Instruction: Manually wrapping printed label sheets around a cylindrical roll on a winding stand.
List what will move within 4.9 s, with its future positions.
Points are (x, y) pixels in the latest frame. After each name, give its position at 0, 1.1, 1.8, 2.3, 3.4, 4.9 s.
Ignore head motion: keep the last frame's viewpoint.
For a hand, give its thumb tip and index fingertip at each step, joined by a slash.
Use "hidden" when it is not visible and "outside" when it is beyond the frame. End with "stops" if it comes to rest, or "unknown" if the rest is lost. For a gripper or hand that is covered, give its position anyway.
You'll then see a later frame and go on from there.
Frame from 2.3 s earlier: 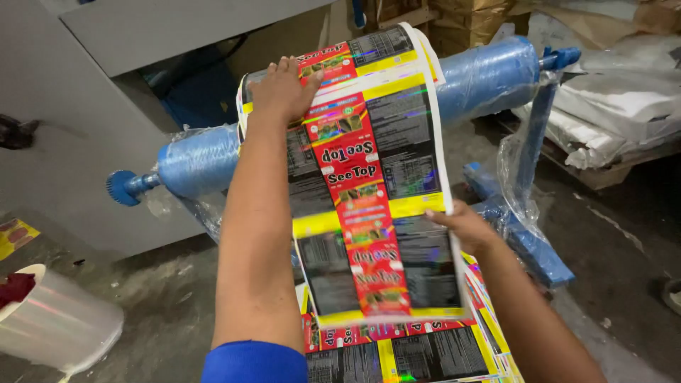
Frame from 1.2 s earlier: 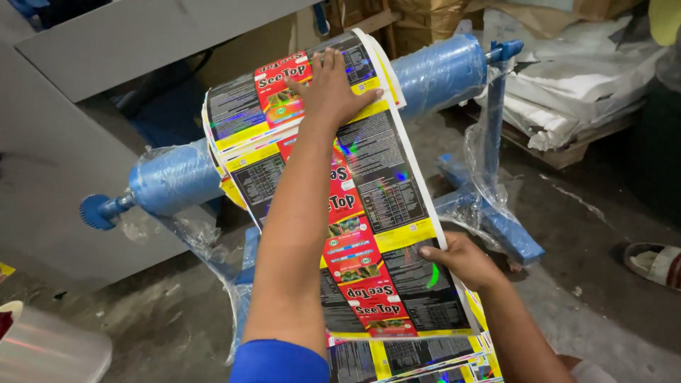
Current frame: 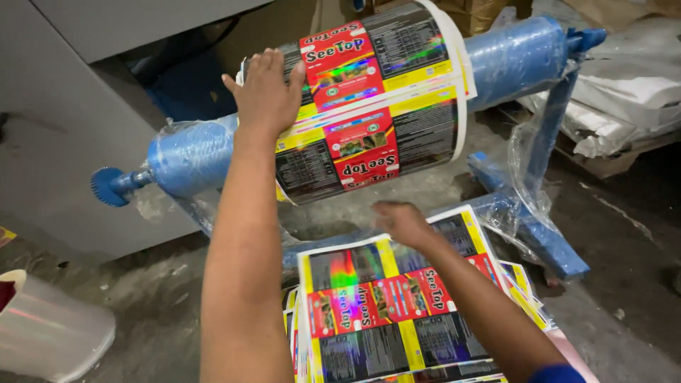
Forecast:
roll of printed labels on blue shaft: (356, 104) (348, 97) (347, 85) (354, 101) (357, 103) (353, 99)
printed SeeTop label sheet: (351, 69) (366, 162) (387, 258) (385, 252) (428, 303) (399, 315)
left hand: (300, 66)/(276, 52) (328, 79)/(304, 53) (333, 70)/(302, 48) (419, 71)/(381, 22) (370, 56)/(337, 30) (318, 127)/(302, 103)
right hand: (376, 222)/(375, 208) (458, 278)/(456, 244) (487, 236)/(474, 228) (468, 263)/(457, 252) (469, 253)/(460, 238) (433, 174)/(437, 163)

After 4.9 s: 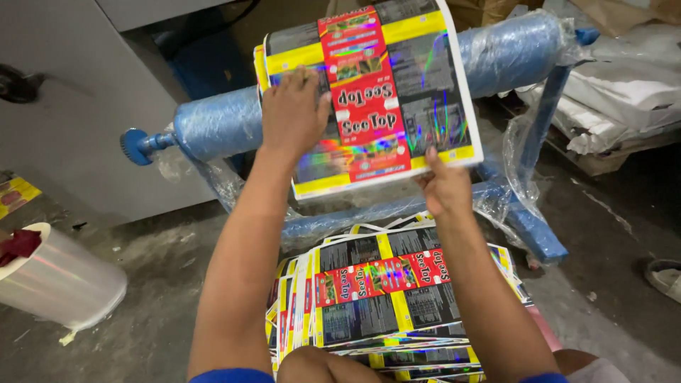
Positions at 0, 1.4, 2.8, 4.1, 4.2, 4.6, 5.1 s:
roll of printed labels on blue shaft: (360, 74) (371, 60) (358, 77) (357, 71) (355, 67) (358, 66) (372, 56)
printed SeeTop label sheet: (367, 101) (407, 228) (424, 259) (396, 286) stops
printed SeeTop label sheet: hidden hidden (371, 41) (369, 132) (370, 149) (375, 187) (411, 223)
left hand: (327, 99)/(313, 76) (358, 48)/(323, 30) (331, 48)/(299, 19) (338, 64)/(313, 37) (334, 50)/(311, 25) (338, 45)/(312, 23) (355, 44)/(328, 25)
right hand: (431, 150)/(435, 141) (487, 208)/(476, 202) (432, 209)/(427, 203) (437, 236)/(433, 214) (471, 242)/(447, 218) (428, 190)/(426, 184) (504, 196)/(491, 179)

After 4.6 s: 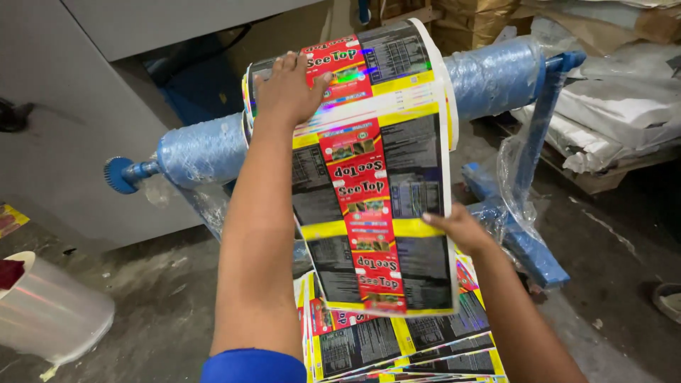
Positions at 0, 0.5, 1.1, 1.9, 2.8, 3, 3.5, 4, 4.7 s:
roll of printed labels on blue shaft: (349, 96) (363, 86) (358, 104) (357, 106) (356, 105) (358, 105) (346, 99) stops
printed SeeTop label sheet: (369, 218) (407, 269) (379, 205) (436, 294) (387, 318) stops
printed SeeTop label sheet: hidden hidden hidden hidden (353, 92) (358, 112) (366, 160) (367, 206) (385, 246)
left hand: (328, 76)/(302, 53) (345, 75)/(318, 56) (445, 101)/(401, 38) (348, 81)/(312, 48) (324, 100)/(306, 85) (331, 125)/(311, 112) (324, 85)/(301, 57) (322, 70)/(295, 48) (402, 81)/(368, 38)
right hand: (425, 218)/(423, 211) (504, 235)/(490, 215) (444, 236)/(438, 232) (451, 242)/(445, 237) (447, 144)/(431, 138) (428, 143)/(424, 137) (438, 259)/(431, 251) (429, 207)/(423, 206) (456, 239)/(448, 235)

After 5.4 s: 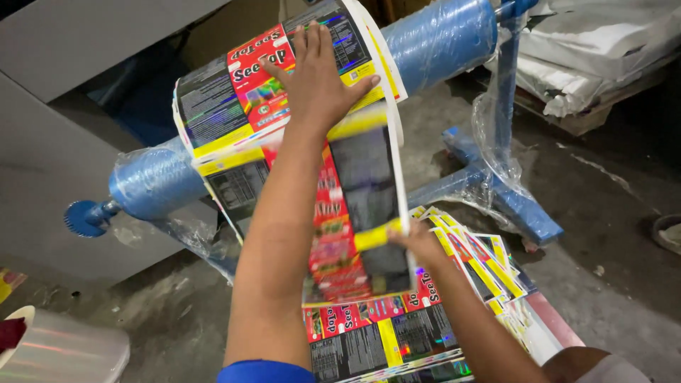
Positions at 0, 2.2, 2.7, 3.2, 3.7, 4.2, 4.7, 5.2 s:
roll of printed labels on blue shaft: (289, 106) hidden (292, 93) (289, 104) (293, 97) (286, 106) (300, 109) (290, 107)
printed SeeTop label sheet: (332, 223) (377, 365) (377, 365) (377, 365) (377, 365) (377, 365) hidden hidden
printed SeeTop label sheet: hidden (334, 222) (358, 274) (351, 240) (343, 214) (382, 276) (382, 299) (363, 310)
printed SeeTop label sheet: hidden hidden hidden hidden hidden hidden (266, 92) (281, 116)
right hand: (390, 234)/(391, 234) (425, 204)/(403, 193) (431, 206)/(423, 194) (412, 226)/(406, 219) (402, 205)/(400, 204) (421, 235)/(417, 224) (362, 256)/(358, 243) (379, 137)/(376, 125)

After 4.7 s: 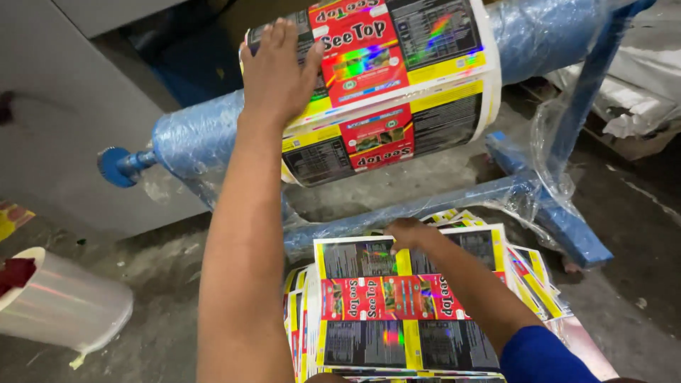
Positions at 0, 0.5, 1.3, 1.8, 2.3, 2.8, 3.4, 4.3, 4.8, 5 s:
roll of printed labels on blue shaft: (372, 83) (372, 78) (359, 64) (364, 46) (363, 67) (370, 62) (368, 76) (387, 82) (380, 85) (380, 84)
printed SeeTop label sheet: (406, 298) (405, 313) (405, 313) (405, 313) (405, 313) (405, 313) hidden hidden hidden hidden
printed SeeTop label sheet: (367, 53) (378, 86) (376, 158) (417, 242) (403, 238) (402, 213) (441, 286) (396, 309) stops
printed SeeTop label sheet: hidden hidden hidden hidden hidden hidden hidden (384, 47) (380, 73) (380, 72)
left hand: (319, 50)/(288, 22) (341, 108)/(307, 75) (313, 31)/(284, 7) (324, 37)/(293, 10) (426, 40)/outside (476, 42)/outside (450, 23)/outside (335, 35)/(311, 42) (336, 92)/(320, 74) (333, 101)/(320, 74)
right hand: (393, 250)/(389, 236) (462, 128)/(459, 114) (440, 167)/(434, 158) (561, 231)/(539, 214) (492, 247)/(478, 238) (474, 225)/(464, 217) (490, 245)/(480, 233) (471, 118)/(455, 95) (470, 121)/(461, 119) (451, 134)/(444, 130)

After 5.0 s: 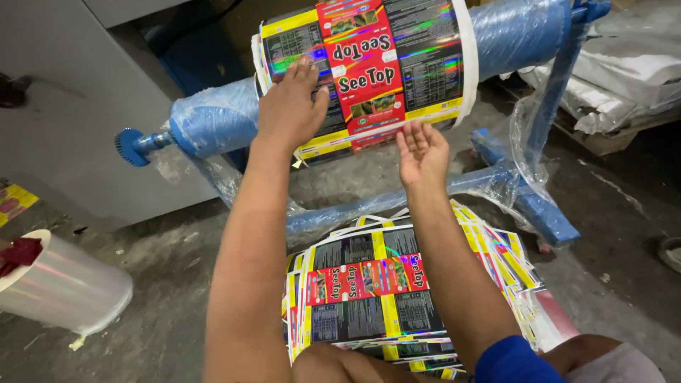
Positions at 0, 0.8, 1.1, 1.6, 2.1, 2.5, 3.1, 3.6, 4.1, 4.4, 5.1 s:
roll of printed labels on blue shaft: (365, 77) (367, 80) (366, 77) (353, 60) (353, 63) (348, 41) (353, 62) (359, 57) (358, 58) (361, 68) (366, 69)
printed SeeTop label sheet: (365, 66) (353, 73) (363, 80) (368, 108) (362, 141) (386, 176) (386, 201) (383, 176) (420, 241) (413, 264) (398, 277)
left hand: (325, 90)/(314, 68) (330, 93)/(316, 63) (327, 90)/(317, 64) (321, 49)/(296, 21) (323, 25)/(294, 7) (318, 30)/(296, 7) (428, 29)/outside (447, 37)/outside (394, 20)/outside (325, 30)/(300, 8) (337, 56)/(315, 29)
right hand: (429, 124)/(422, 121) (436, 122)/(432, 118) (431, 92)/(424, 87) (426, 195)/(422, 188) (424, 158)/(418, 152) (502, 175)/(491, 163) (456, 216)/(446, 208) (435, 199)/(428, 196) (457, 205)/(450, 195) (413, 224)/(408, 216) (438, 96)/(435, 77)

